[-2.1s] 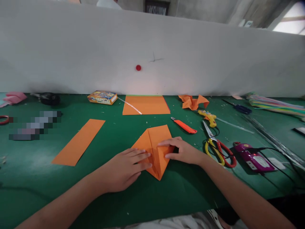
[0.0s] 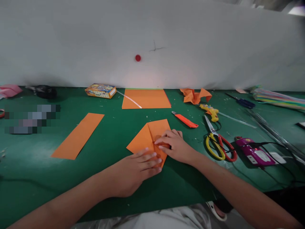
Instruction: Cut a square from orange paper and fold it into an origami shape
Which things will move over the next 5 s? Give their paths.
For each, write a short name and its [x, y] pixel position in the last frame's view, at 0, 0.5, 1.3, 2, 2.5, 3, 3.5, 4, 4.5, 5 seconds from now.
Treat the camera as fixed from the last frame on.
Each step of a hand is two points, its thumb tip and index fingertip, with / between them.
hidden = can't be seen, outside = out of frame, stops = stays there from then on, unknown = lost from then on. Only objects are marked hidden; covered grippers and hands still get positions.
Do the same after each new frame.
left hand: [141, 178]/[161, 171] [141, 180]/[163, 173] [140, 180]/[162, 181] [142, 180]/[163, 171] stops
right hand: [160, 146]/[155, 145] [160, 146]/[155, 145] [160, 146]/[155, 145] [161, 153]/[155, 145] [166, 150]/[159, 133] [175, 136]/[167, 126] [163, 156]/[152, 143] [165, 152]/[158, 135] [172, 138]/[166, 126] [175, 134]/[169, 124]

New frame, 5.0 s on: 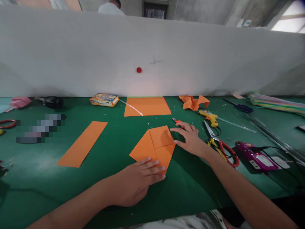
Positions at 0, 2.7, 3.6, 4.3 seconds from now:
right hand: [176, 140]/[171, 130] [175, 144]/[168, 136] [176, 144]/[167, 136] [177, 144]/[165, 147]

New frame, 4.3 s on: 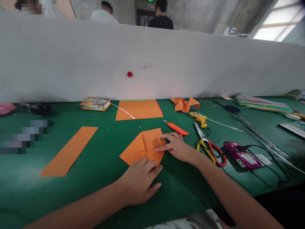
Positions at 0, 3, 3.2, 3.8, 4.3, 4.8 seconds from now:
folded orange origami paper: [145, 149] [145, 150] [146, 150] [146, 150] [143, 149] [162, 154]
left hand: [158, 184]/[162, 168] [155, 174]/[155, 178] [155, 174]/[155, 178] [156, 174]/[155, 177] [154, 181]/[162, 174] [136, 168]/[151, 167]

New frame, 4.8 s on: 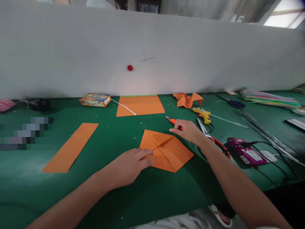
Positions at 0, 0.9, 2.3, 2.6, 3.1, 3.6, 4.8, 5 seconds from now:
folded orange origami paper: [164, 150] [155, 157] [154, 150] [154, 150] [154, 149] [152, 141] [148, 144] [148, 145]
left hand: [138, 164]/[153, 163] [139, 159]/[146, 156] [143, 160]/[151, 156] [145, 162]/[150, 160] [148, 166]/[159, 158] [145, 156]/[155, 154] [140, 149]/[142, 149] [139, 151]/[142, 150]
right hand: [170, 129]/[177, 132] [158, 144]/[151, 141] [160, 139]/[154, 136] [161, 139]/[154, 135] [161, 140]/[154, 136] [159, 140]/[154, 136] [154, 151]/[149, 137] [153, 156]/[149, 138]

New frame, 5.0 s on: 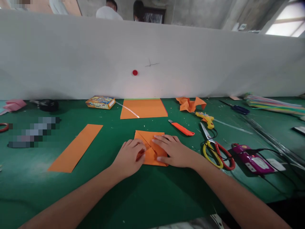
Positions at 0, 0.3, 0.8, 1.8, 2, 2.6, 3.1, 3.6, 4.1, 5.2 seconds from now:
left hand: [142, 154]/[145, 153] [143, 153]/[147, 152] [152, 174]/[162, 165] [154, 184]/[163, 167] [153, 184]/[163, 167] [153, 187]/[157, 162] [146, 191]/[151, 165] [131, 197]/[136, 176] [139, 148]/[143, 146] [143, 148]/[152, 144]
right hand: [156, 159]/[152, 141] [156, 157]/[151, 141] [158, 155]/[152, 141] stops

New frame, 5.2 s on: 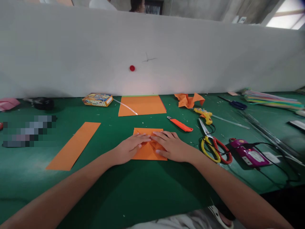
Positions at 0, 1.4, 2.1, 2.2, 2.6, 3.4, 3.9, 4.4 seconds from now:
left hand: [142, 145]/[150, 140] [138, 150]/[145, 149] [139, 150]/[149, 146] [138, 150]/[148, 146] [140, 150]/[149, 144] [143, 160]/[151, 149] stops
right hand: [156, 151]/[150, 137] [147, 171]/[137, 162] [137, 179]/[130, 163] [137, 179]/[130, 163] [146, 174]/[137, 162] [162, 160]/[158, 164] [168, 156]/[163, 163] [172, 155]/[168, 163]

